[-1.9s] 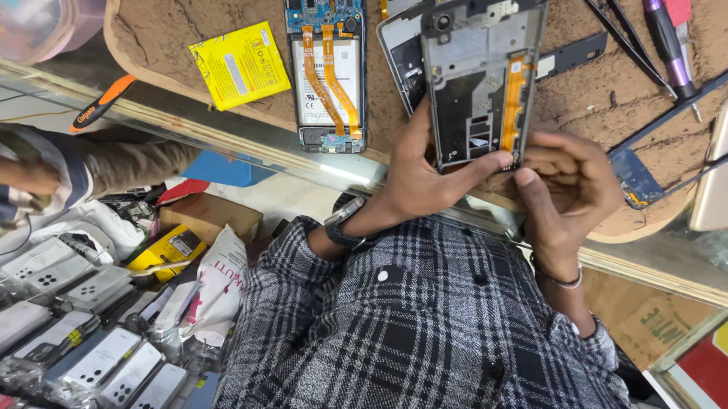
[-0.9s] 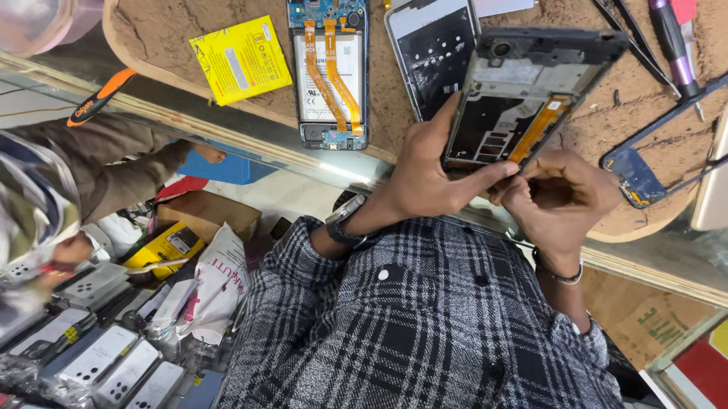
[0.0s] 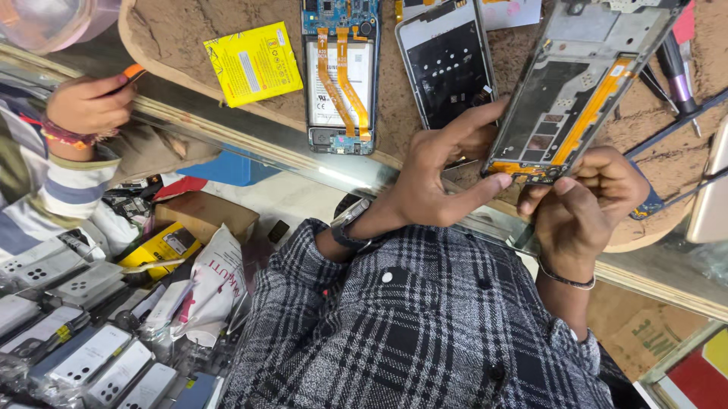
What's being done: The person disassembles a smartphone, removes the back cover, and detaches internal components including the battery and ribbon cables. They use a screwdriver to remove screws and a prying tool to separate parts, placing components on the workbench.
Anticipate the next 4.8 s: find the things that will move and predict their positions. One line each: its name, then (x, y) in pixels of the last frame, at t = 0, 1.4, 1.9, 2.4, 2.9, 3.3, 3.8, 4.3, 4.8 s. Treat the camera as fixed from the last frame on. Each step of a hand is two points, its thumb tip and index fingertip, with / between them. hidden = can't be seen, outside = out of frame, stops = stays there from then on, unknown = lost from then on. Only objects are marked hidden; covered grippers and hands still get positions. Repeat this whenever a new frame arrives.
grey phone midframe with orange ribbon cable: (574, 82) (570, 95) (498, 62) (487, 59) (492, 61) (501, 61) (510, 62) (531, 56) (533, 53)
small black loudspeaker module: (593, 79) (593, 79) (593, 79) (610, 150) (618, 224) (614, 239) (537, 187) (521, 178) (522, 170)
left hand: (500, 179)/(502, 105) (494, 182)/(509, 123) (470, 157)/(464, 101) (465, 150)/(457, 93) (468, 151)/(460, 95) (473, 153)/(465, 95) (476, 157)/(470, 97) (481, 160)/(479, 100) (482, 159)/(481, 98)
right hand: (569, 175)/(564, 177) (575, 188)/(561, 178) (590, 134)/(627, 74) (616, 154)/(616, 142) (628, 195)/(629, 221) (613, 220)/(621, 234) (558, 182)/(568, 164) (556, 166)/(555, 163) (559, 160)/(559, 157)

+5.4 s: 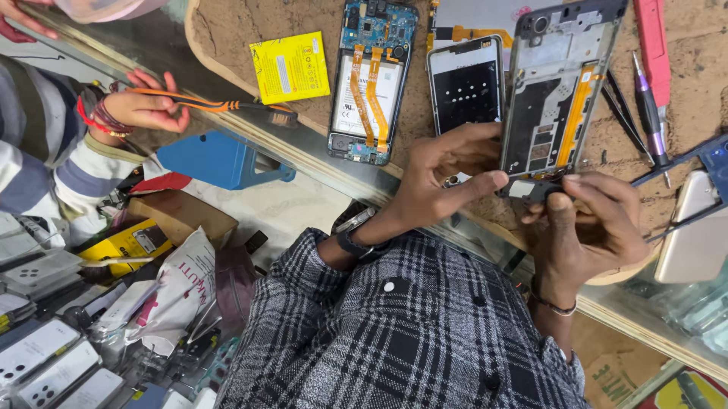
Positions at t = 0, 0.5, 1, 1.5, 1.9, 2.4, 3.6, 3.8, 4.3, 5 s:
grey phone midframe with orange ribbon cable: (557, 97) (554, 95) (552, 95) (560, 99) (559, 97) (562, 106) (575, 107) (576, 106) (596, 110) (623, 190)
left hand: (499, 180)/(509, 130) (494, 168)/(504, 120) (494, 169)/(503, 121) (494, 173)/(504, 125) (494, 173)/(501, 124) (497, 174)/(505, 127) (499, 174)/(511, 126) (502, 173)/(514, 124) (509, 182)/(522, 125) (502, 193)/(530, 169)
right hand: (557, 191)/(572, 183) (531, 196)/(559, 184) (531, 210)/(549, 204) (528, 208)/(553, 204) (528, 204)/(551, 201) (532, 201)/(555, 198) (545, 188)/(573, 172) (545, 190)/(569, 175) (566, 185)/(581, 175) (565, 197)/(576, 197)

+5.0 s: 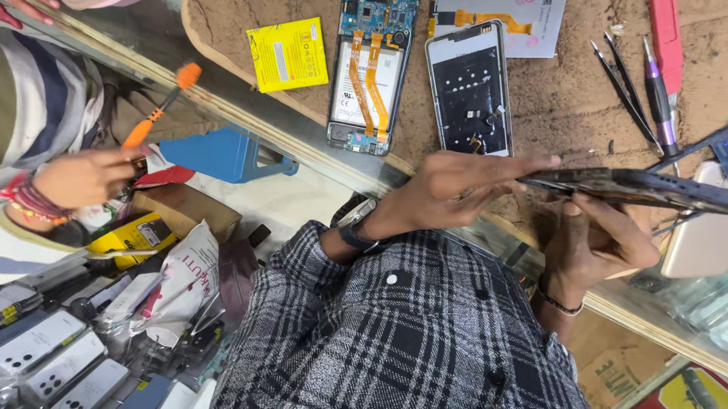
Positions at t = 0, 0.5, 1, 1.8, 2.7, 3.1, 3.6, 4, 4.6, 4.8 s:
grey phone midframe with orange ribbon cable: (631, 187) (631, 207) (637, 226) (620, 124) (618, 118) (616, 133) (615, 122) (607, 112) (602, 105) (599, 109)
small black loudspeaker module: (552, 187) hidden hidden (549, 185) (545, 184) (537, 184) (541, 184) (540, 179) (549, 176) (543, 178)
left hand: (507, 190)/(538, 166) (512, 182)/(542, 174) (512, 186)/(539, 186) (522, 199)/(540, 151) (521, 194)/(534, 144) (520, 198)/(539, 157) (520, 194)/(535, 146) (514, 174)/(528, 128) (521, 176)/(530, 118) (519, 182)/(527, 121)
right hand: (572, 194)/(583, 194) (563, 190)/(581, 194) (572, 208)/(606, 188) (580, 191)/(593, 183) (578, 187)/(600, 182) (544, 183)/(564, 185) (546, 184)/(569, 178) (563, 184)/(638, 161) (562, 192)/(625, 161) (562, 190)/(624, 164)

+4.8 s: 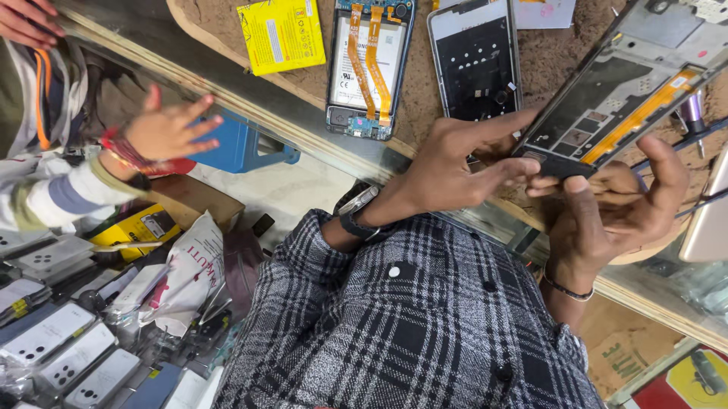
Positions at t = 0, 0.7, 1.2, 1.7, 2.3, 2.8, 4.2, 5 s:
grey phone midframe with orange ribbon cable: (620, 89) (633, 144) (630, 217) (626, 164) (631, 102) (616, 90) (626, 89) (621, 93)
small black loudspeaker module: (556, 165) (558, 182) (555, 181) (552, 180) (561, 180) (552, 174) (534, 170) (538, 173)
left hand: (531, 169)/(541, 103) (528, 186)/(550, 137) (532, 189)/(553, 166) (530, 190)/(548, 156) (526, 189)/(538, 143) (517, 154)/(534, 128) (529, 146)/(535, 111) (530, 144)/(533, 113)
right hand: (576, 176)/(644, 149) (587, 194)/(641, 186) (584, 197)/(612, 189) (584, 195)/(602, 177) (590, 180)/(646, 159) (580, 181)/(633, 156) (553, 180)/(561, 166) (546, 181)/(565, 158)

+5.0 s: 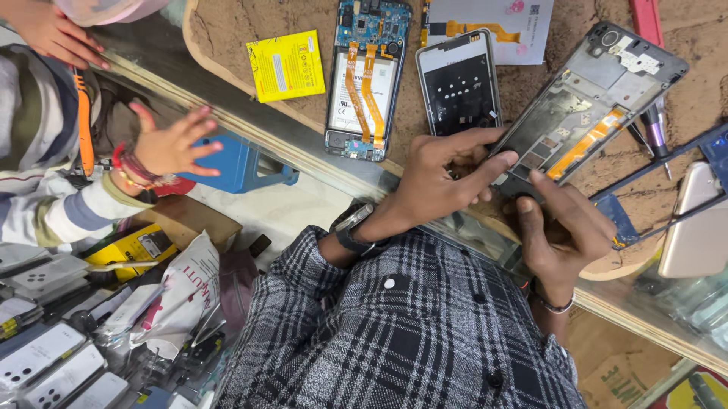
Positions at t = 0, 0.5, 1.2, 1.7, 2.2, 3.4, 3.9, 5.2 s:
grey phone midframe with orange ribbon cable: (586, 114) (589, 114) (587, 122) (575, 115) (587, 148) (572, 140) (558, 130) (581, 130)
small black loudspeaker module: (518, 187) (513, 187) (518, 195) (528, 190) hidden (526, 195) (530, 193) (539, 184)
left hand: (508, 161)/(509, 133) (511, 162)/(509, 136) (504, 168)/(521, 146) (509, 173)/(518, 151) (523, 212)/(533, 171) (519, 205)/(541, 145) (521, 197)/(543, 154) (508, 189)/(529, 185)
right hand: (526, 195)/(541, 173) (527, 198)/(539, 175) (534, 204)/(541, 188) (538, 193)/(551, 178) (563, 154)/(597, 136) (574, 148)/(586, 150) outside/(693, 195) (595, 210)/(632, 177)

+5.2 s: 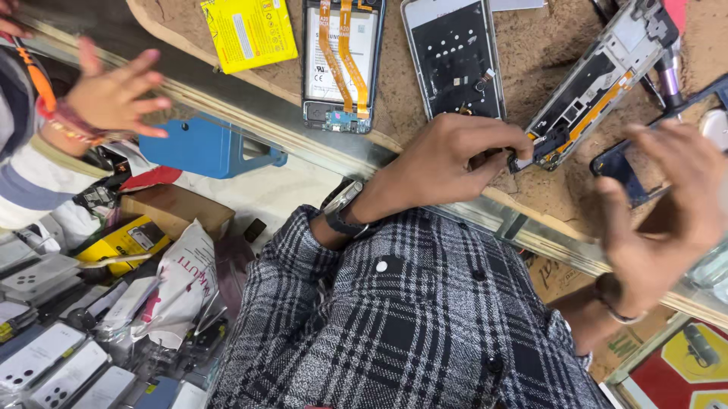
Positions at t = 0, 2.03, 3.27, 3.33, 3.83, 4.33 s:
grey phone midframe with orange ribbon cable: (597, 82) (597, 82) (621, 48) (618, 47) (609, 53) (612, 56)
small black loudspeaker module: (539, 149) (542, 128) (555, 144) (553, 144) stops
left hand: (505, 155)/(528, 149) (519, 137)/(527, 120) (509, 133)/(516, 77) (509, 135)/(518, 87) (509, 146)/(522, 110) (511, 149)/(522, 106)

